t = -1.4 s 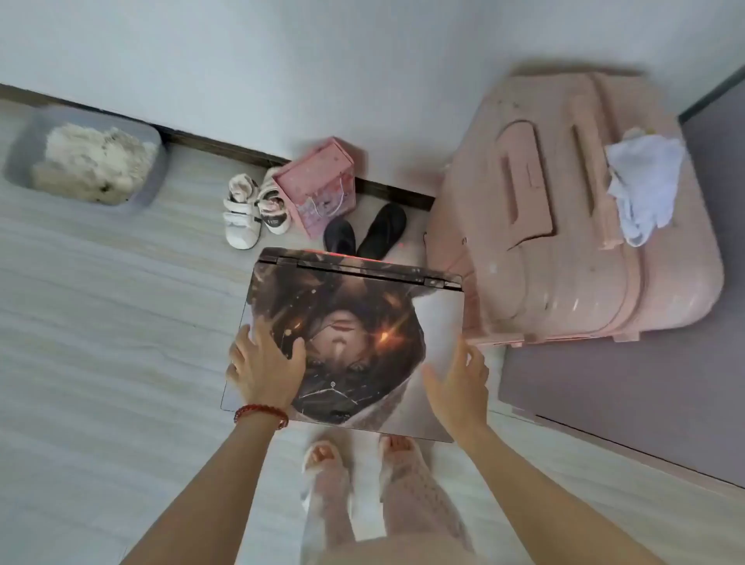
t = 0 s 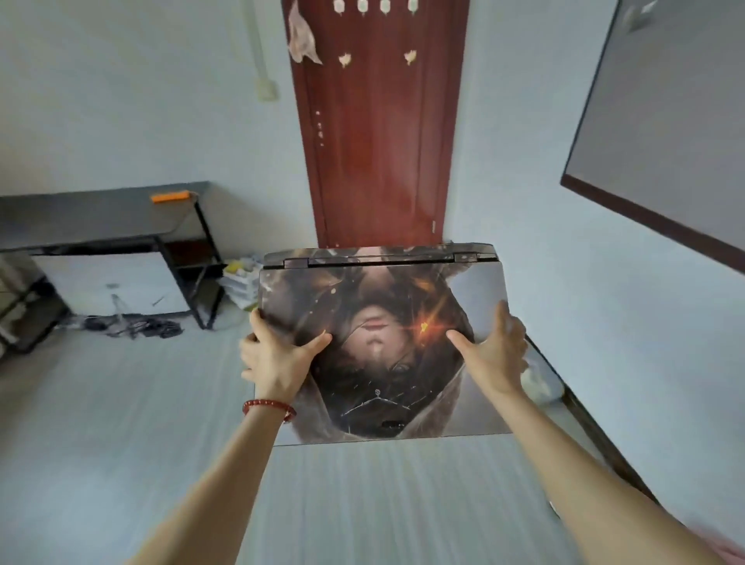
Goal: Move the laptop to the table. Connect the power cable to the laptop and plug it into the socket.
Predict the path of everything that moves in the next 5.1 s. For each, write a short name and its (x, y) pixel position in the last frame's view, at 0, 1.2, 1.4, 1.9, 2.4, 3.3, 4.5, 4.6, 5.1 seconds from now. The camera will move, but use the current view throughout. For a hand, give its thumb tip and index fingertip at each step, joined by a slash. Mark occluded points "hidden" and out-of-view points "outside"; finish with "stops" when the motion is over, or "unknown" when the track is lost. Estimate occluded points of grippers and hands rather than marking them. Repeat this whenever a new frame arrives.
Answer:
laptop with printed lid: (384, 344) outside outside outside (6, 174) (38, 188) outside stops
left hand: (330, 333)/(264, 311) outside outside outside (18, 198)/outside (45, 208)/(29, 208) outside outside outside
right hand: (448, 329)/(499, 299) outside/(27, 177) outside/(9, 174) (13, 178)/(37, 173) (63, 192)/(82, 191) (88, 208)/(107, 204) outside outside outside

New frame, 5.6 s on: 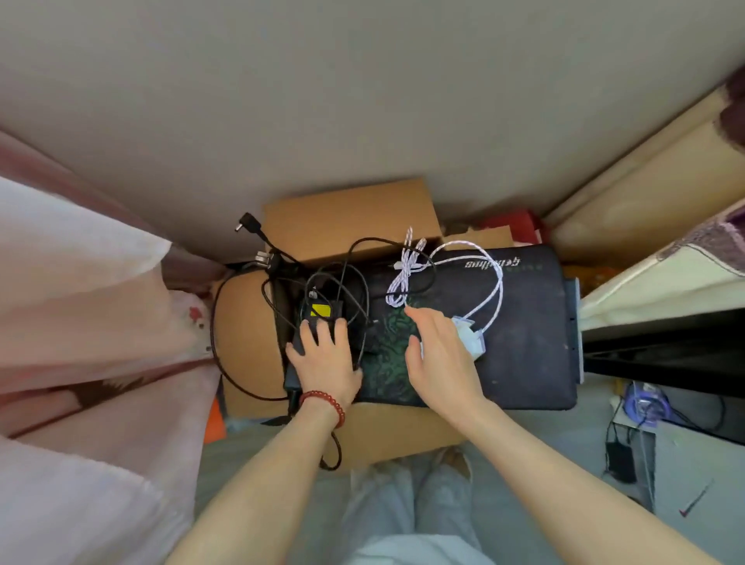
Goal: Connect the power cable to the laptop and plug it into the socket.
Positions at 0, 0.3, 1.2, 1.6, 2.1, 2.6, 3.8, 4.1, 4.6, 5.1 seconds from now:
left hand: (357, 365)/(336, 318) (312, 295)/(324, 299) unknown
right hand: (412, 334)/(407, 304) (391, 331)/(388, 284) unknown

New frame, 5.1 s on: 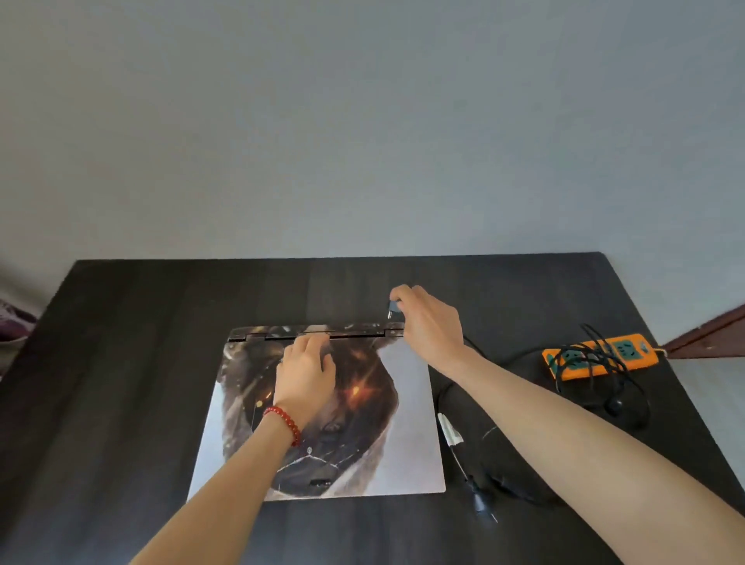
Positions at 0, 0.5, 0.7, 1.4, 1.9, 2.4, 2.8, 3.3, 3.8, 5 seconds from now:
black power adapter with cable: (588, 414) (553, 395) (543, 392) (538, 387) (530, 386) (531, 384) (531, 385) (540, 392) (533, 387) (575, 442)
left hand: (324, 355)/(326, 336) (348, 323)/(351, 327) (340, 323)/(347, 328) (338, 328)/(338, 329) (345, 327)/(347, 328) (345, 325)/(348, 330) (342, 330)/(343, 329) (339, 328)/(340, 324) (339, 325)/(342, 327) (395, 392)/(393, 372)
right hand: (414, 314)/(395, 298) (378, 311)/(375, 304) (362, 317)/(357, 309) (357, 314)/(348, 309) (363, 318)/(358, 312) (363, 314)/(357, 309) (360, 314)/(351, 310) (358, 312)/(351, 311) (363, 312)/(354, 311) (463, 399)/(448, 375)

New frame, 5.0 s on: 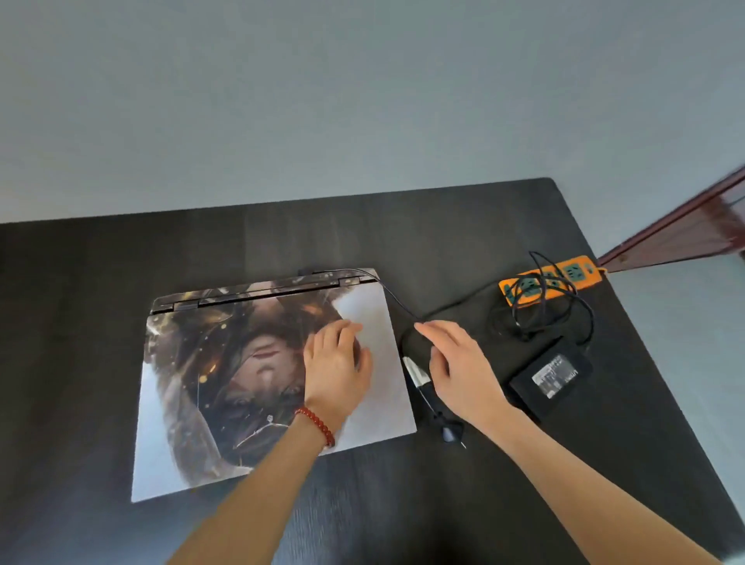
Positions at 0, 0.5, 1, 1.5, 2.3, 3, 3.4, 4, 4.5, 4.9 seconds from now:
black power adapter with cable: (551, 377) (580, 402) (624, 359) (593, 104) (555, 209) (563, 221) (528, 233) (526, 233) (531, 232) (533, 229)
left hand: (363, 350)/(358, 328) (444, 441)/(447, 428) (494, 295)/(490, 293) (516, 27)/(516, 16) (483, 194)/(478, 173) (509, 222)/(497, 199) (515, 311)/(499, 285) (521, 301)/(510, 277) (522, 301)/(503, 283) (534, 267)/(536, 247)
right hand: (436, 349)/(418, 325) (555, 421)/(544, 367) (563, 373)/(549, 319) (539, 150)/(541, 74) (520, 196)/(526, 153) (560, 243)/(556, 249) (543, 271)/(534, 269) (542, 265)/(541, 267) (534, 284)/(530, 277) (536, 288)/(533, 284)

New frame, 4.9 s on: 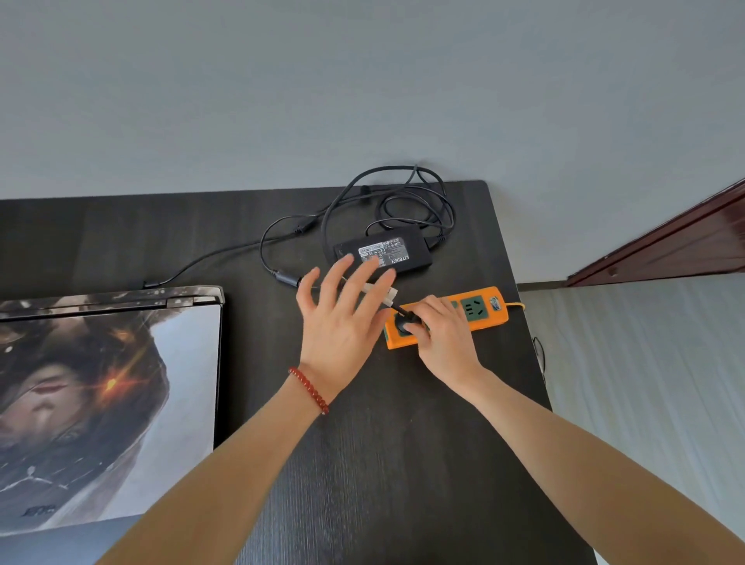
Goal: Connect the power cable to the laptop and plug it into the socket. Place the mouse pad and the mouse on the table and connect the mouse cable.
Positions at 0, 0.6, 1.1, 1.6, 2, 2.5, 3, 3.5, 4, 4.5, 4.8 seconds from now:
left hand: (381, 301)/(384, 276) (373, 313)/(373, 297) (111, 471)/(100, 436) outside outside outside outside unknown
right hand: (410, 320)/(409, 315) (412, 318)/(407, 315) (236, 451)/(223, 434) outside outside outside outside unknown

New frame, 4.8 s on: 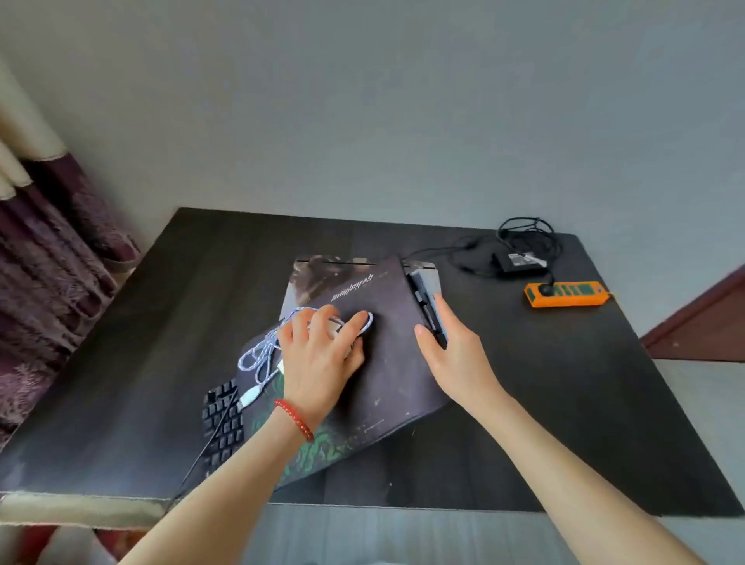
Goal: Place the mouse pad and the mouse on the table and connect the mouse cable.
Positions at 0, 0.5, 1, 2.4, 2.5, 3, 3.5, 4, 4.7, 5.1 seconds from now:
black and green mouse pad: (355, 370) (369, 427) (367, 429) (409, 418) (444, 413) (558, 410) (564, 421) (589, 403) stops
white wired mouse: (320, 344) (375, 404) (375, 414) (393, 378) (418, 365) (511, 344) (519, 346) (555, 362) (583, 401) (587, 397)
black wired keyboard: (314, 379) (324, 442) (319, 449) (310, 442) stops
left hand: (353, 334)/(361, 314) (412, 425)/(423, 404) (417, 436)/(419, 410) (389, 390)/(380, 364) (415, 377)/(404, 353) (512, 353)/(498, 333) (519, 356)/(508, 337) (561, 385)/(552, 352) (483, 395)/(478, 374) (516, 329)/(506, 339)
right hand: (416, 325)/(432, 290) (465, 421)/(483, 399) (463, 430)/(477, 414) (500, 389)/(502, 383) (533, 385)/(535, 377) (643, 401)/(649, 392) (649, 405)/(653, 400) (573, 334)/(556, 344) (574, 401)/(590, 377) (574, 395)/(603, 370)

